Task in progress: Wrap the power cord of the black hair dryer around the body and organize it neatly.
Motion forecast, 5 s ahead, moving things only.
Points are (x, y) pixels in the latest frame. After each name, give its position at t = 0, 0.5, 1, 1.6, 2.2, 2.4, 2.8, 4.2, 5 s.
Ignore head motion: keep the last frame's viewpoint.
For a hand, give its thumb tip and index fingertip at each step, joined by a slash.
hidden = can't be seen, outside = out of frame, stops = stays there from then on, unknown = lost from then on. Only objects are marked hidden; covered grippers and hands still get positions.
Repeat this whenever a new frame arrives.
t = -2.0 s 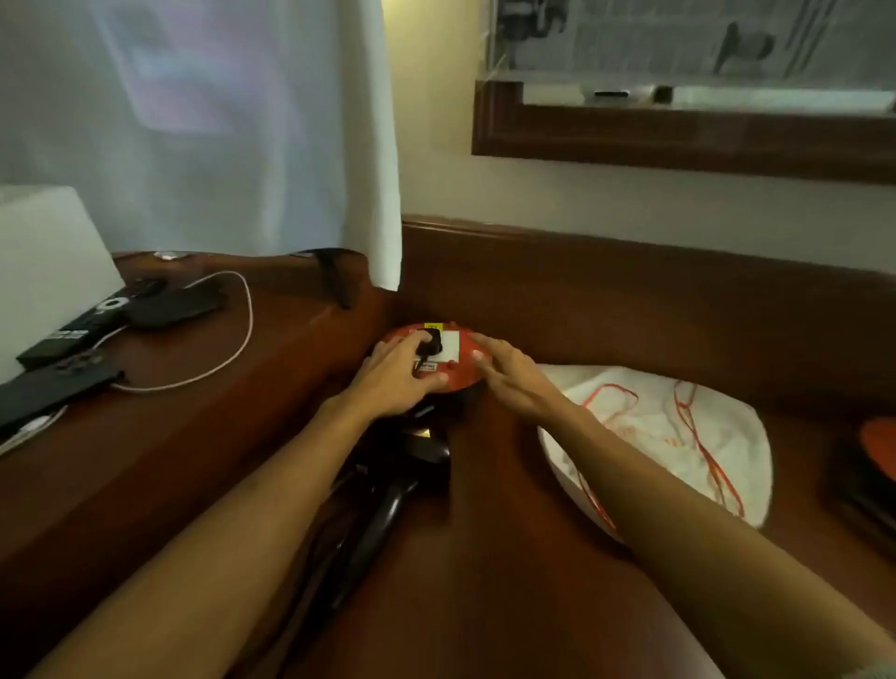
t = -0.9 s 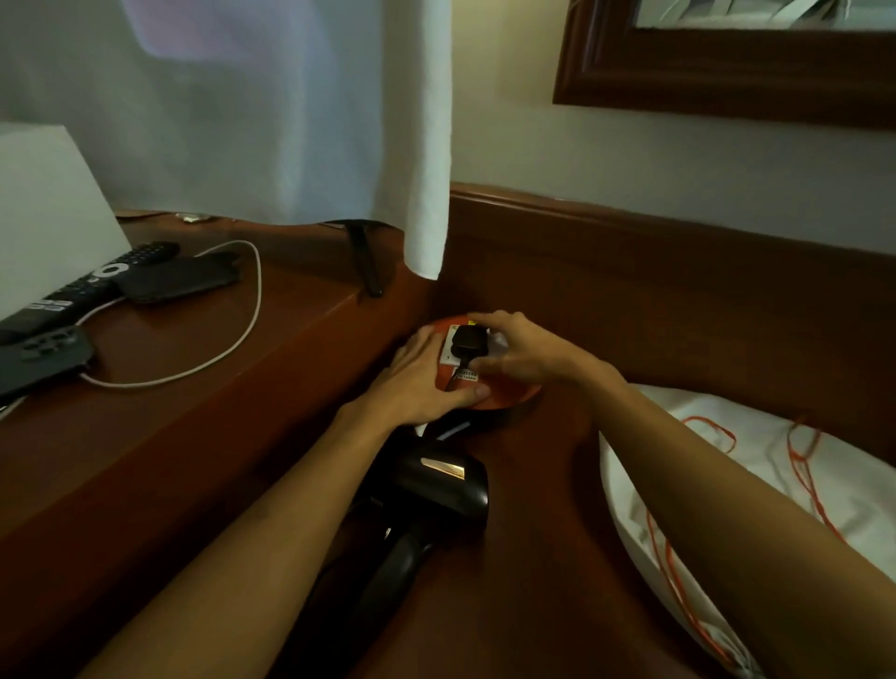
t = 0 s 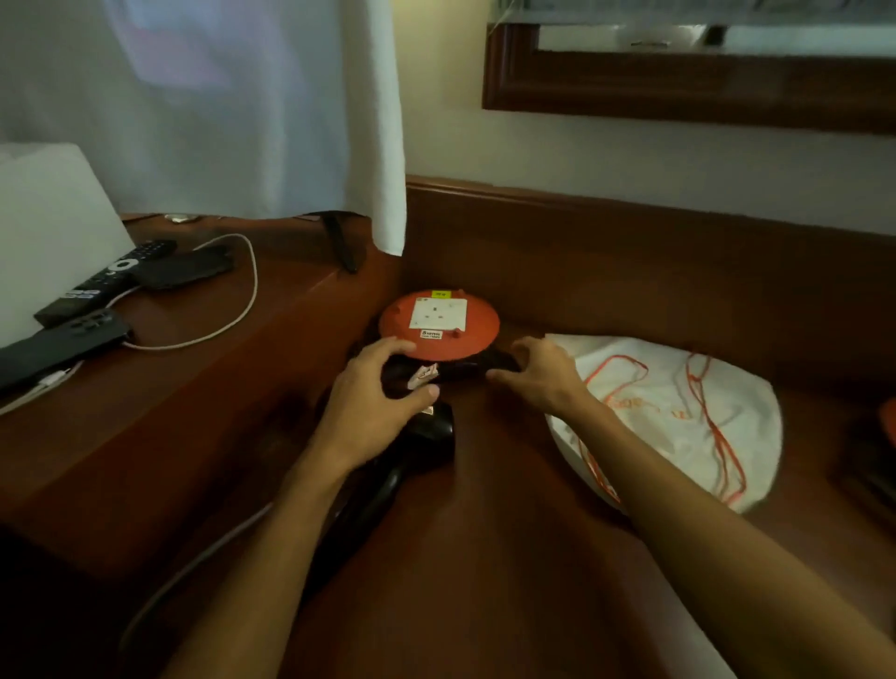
black hair dryer with power cord: (413, 445) (394, 426) (617, 399) (739, 381) (614, 388) (609, 402) (588, 489) (577, 519) (572, 537)
left hand: (436, 389)/(411, 339) (405, 510)/(378, 460) (649, 522)/(650, 485) (854, 511)/(816, 491) outside (682, 666)/(683, 653) (695, 575)/(729, 502) (665, 557)/(647, 513) (626, 561)/(628, 525)
right hand: (488, 371)/(510, 357) (511, 458)/(521, 416) (699, 608)/(641, 579) (833, 626)/(868, 607) (724, 508)/(736, 462) (715, 511)/(728, 463) (752, 637)/(735, 592) (656, 672)/outside (754, 660)/outside

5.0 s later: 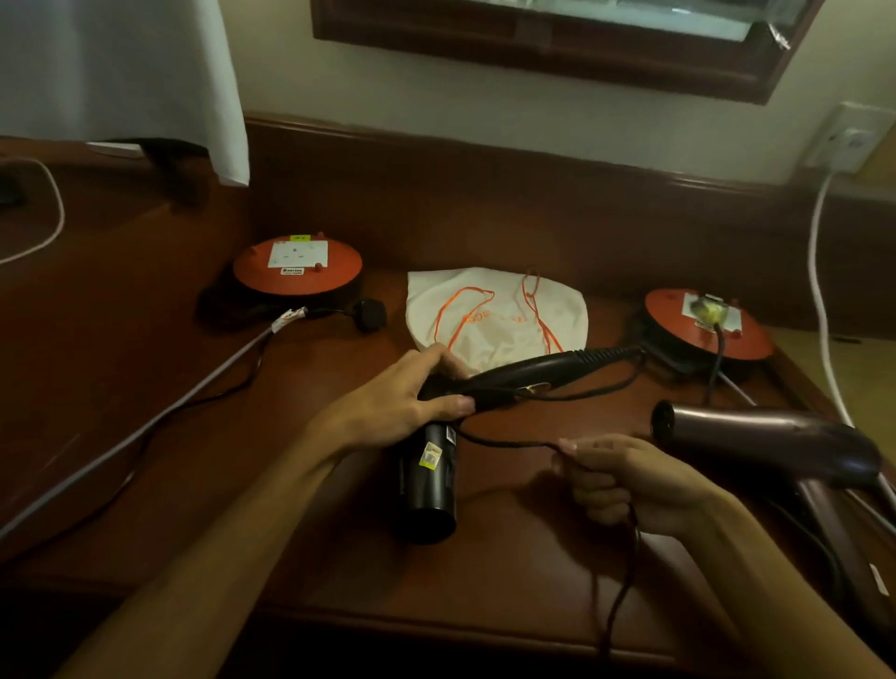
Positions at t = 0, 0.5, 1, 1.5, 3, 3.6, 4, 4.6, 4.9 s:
black hair dryer with power cord: (441, 427) (439, 454) (455, 468) (439, 442) (448, 455) (445, 446) (431, 451) (434, 474) (436, 476)
left hand: (470, 404)/(471, 381) (475, 430)/(480, 414) (514, 435)/(500, 411) (474, 413)/(502, 391) (471, 397)/(486, 369) (470, 397)/(483, 376) (475, 410)/(472, 382) (506, 451)/(506, 389) (504, 437)/(504, 393)
right hand: (559, 449)/(569, 476) (562, 421)/(573, 447) (559, 446)/(528, 458) (516, 503)/(467, 460) (561, 403)/(526, 403) (529, 478)/(478, 432) (509, 452)/(510, 452) (512, 408)/(514, 424) (536, 402)/(552, 418)

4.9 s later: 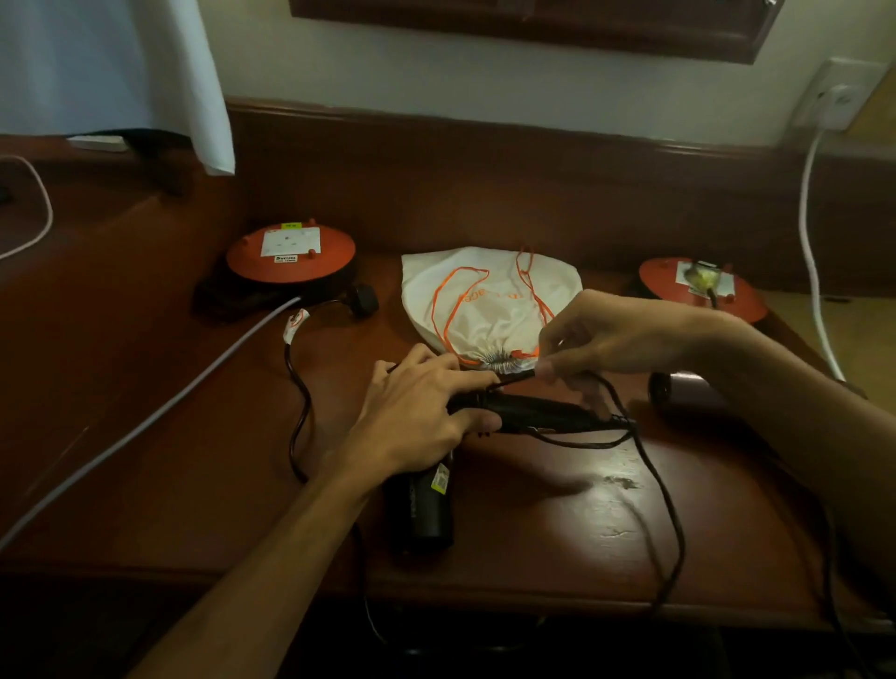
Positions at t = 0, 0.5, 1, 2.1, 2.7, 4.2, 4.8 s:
black hair dryer with power cord: (441, 448) (422, 435) (413, 444) (421, 439) (404, 444) (431, 463) (466, 457)
left hand: (505, 407)/(503, 365) (470, 394)/(475, 366) (473, 403)/(473, 375) (468, 388)/(475, 353) (473, 391)/(477, 380) (503, 437)/(503, 372) (536, 425)/(530, 370)
right hand: (535, 370)/(551, 385) (516, 467)/(463, 419) (511, 421)/(516, 425) (559, 377)/(542, 395) (512, 472)/(491, 461) (560, 394)/(563, 405) (602, 408)/(611, 422)

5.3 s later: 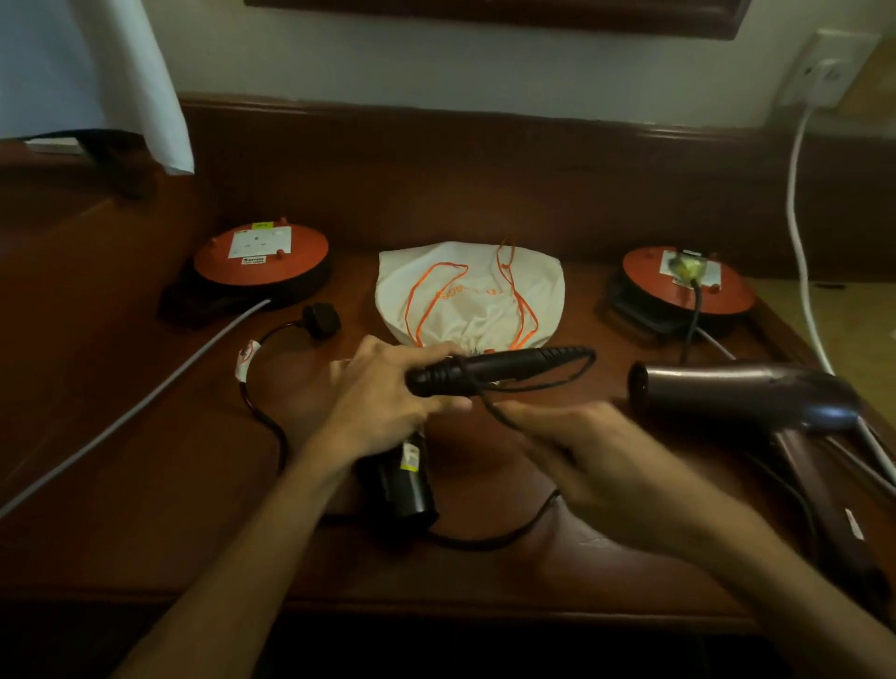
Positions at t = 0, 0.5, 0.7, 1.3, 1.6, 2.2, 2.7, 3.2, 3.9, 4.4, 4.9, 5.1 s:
black hair dryer with power cord: (417, 420) (395, 433) (381, 429) (384, 441) (367, 458) (408, 510) (402, 494) (391, 494) (399, 520) (379, 521) (360, 501) (357, 505)
left hand: (481, 404)/(471, 348) (467, 397)/(469, 372) (438, 383)/(448, 363) (459, 428)/(461, 370) (440, 446)/(449, 375) (488, 467)/(480, 399) (487, 462)/(459, 394) (466, 445)/(450, 393) (491, 494)/(459, 419) (472, 471)/(441, 422) (435, 427)/(421, 394) (413, 421)/(414, 396)
right hand: (514, 432)/(481, 415) (516, 474)/(470, 435) (488, 428)/(471, 417) (491, 367)/(484, 387) (505, 359)/(501, 367) (473, 400)/(471, 411) (540, 465)/(488, 440) (502, 483)/(454, 462) (471, 402)/(489, 412) (528, 411)/(511, 417) (476, 498)/(439, 477) (494, 463)/(494, 467)

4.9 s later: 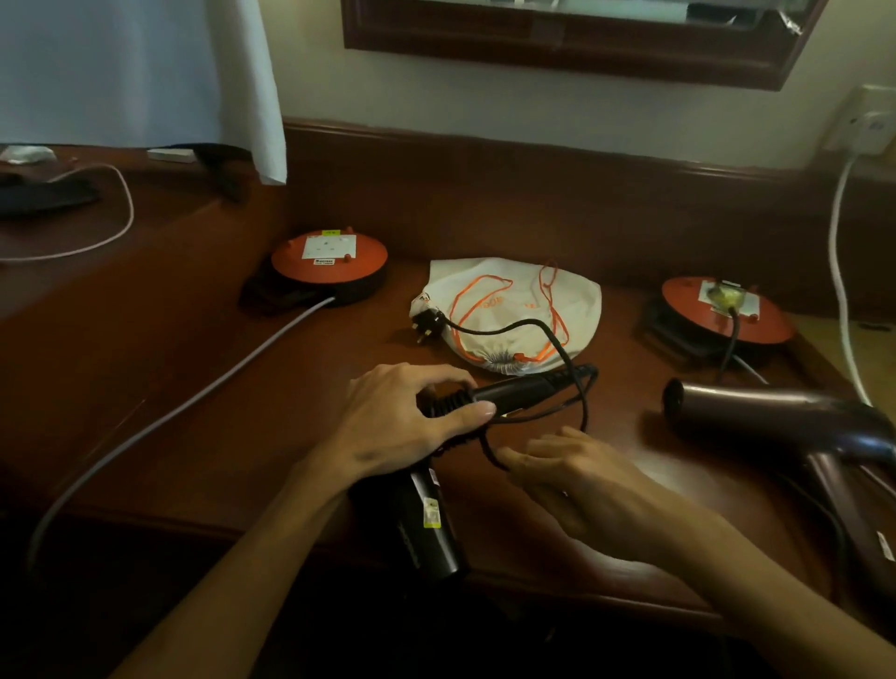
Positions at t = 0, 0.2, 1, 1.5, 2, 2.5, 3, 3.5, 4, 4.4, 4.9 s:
black hair dryer with power cord: (420, 469) (418, 471) (412, 480) (420, 476) (403, 458) (381, 457) (385, 473) (394, 458) (383, 454) (381, 460) (392, 489)
white drawstring bag with orange strings: (512, 311) (512, 311) (512, 311) (512, 311) (545, 326) (542, 326) (543, 317) stops
left hand: (494, 407)/(477, 383) (475, 400)/(471, 383) (494, 439)/(484, 400) (502, 430)/(497, 381) (467, 392)/(465, 367) (447, 410)/(443, 373) (478, 449)/(463, 340) (465, 392)/(466, 360) (454, 387)/(449, 358) (463, 418)/(468, 382) (493, 448)/(473, 400)
right hand: (522, 478)/(488, 458) (542, 446)/(539, 454) (494, 414)/(517, 410) (498, 386)/(499, 402) (531, 443)/(472, 397) (484, 433)/(469, 433) (468, 391)/(495, 399) (475, 380)/(483, 403) (477, 445)/(479, 467) (493, 419)/(492, 418) (488, 386)/(500, 405)

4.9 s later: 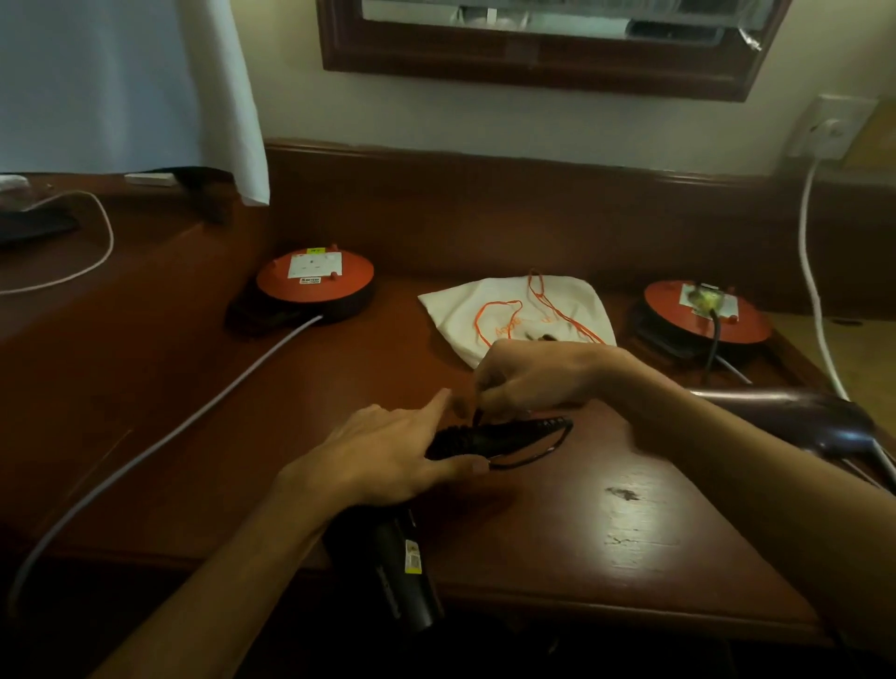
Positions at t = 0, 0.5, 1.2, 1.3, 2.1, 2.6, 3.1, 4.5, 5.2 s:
black hair dryer with power cord: (389, 510) (410, 521) (404, 501) (408, 495) (444, 485) (437, 473) (461, 476) (475, 469) (479, 475)
left hand: (489, 462)/(466, 415) (498, 451)/(493, 416) (503, 413)/(487, 415) (510, 418)/(498, 407) (514, 364)/(483, 375) (495, 381)/(472, 355) (533, 385)/(493, 362) (532, 365)/(488, 378) (537, 351)/(515, 367)
right hand: (480, 400)/(493, 419) (498, 450)/(492, 438) (503, 479)/(481, 447) (502, 475)/(481, 444) (536, 417)/(531, 398) (552, 378)/(510, 437) (525, 361)/(519, 344) (562, 370)/(541, 342) (579, 370)/(548, 334)

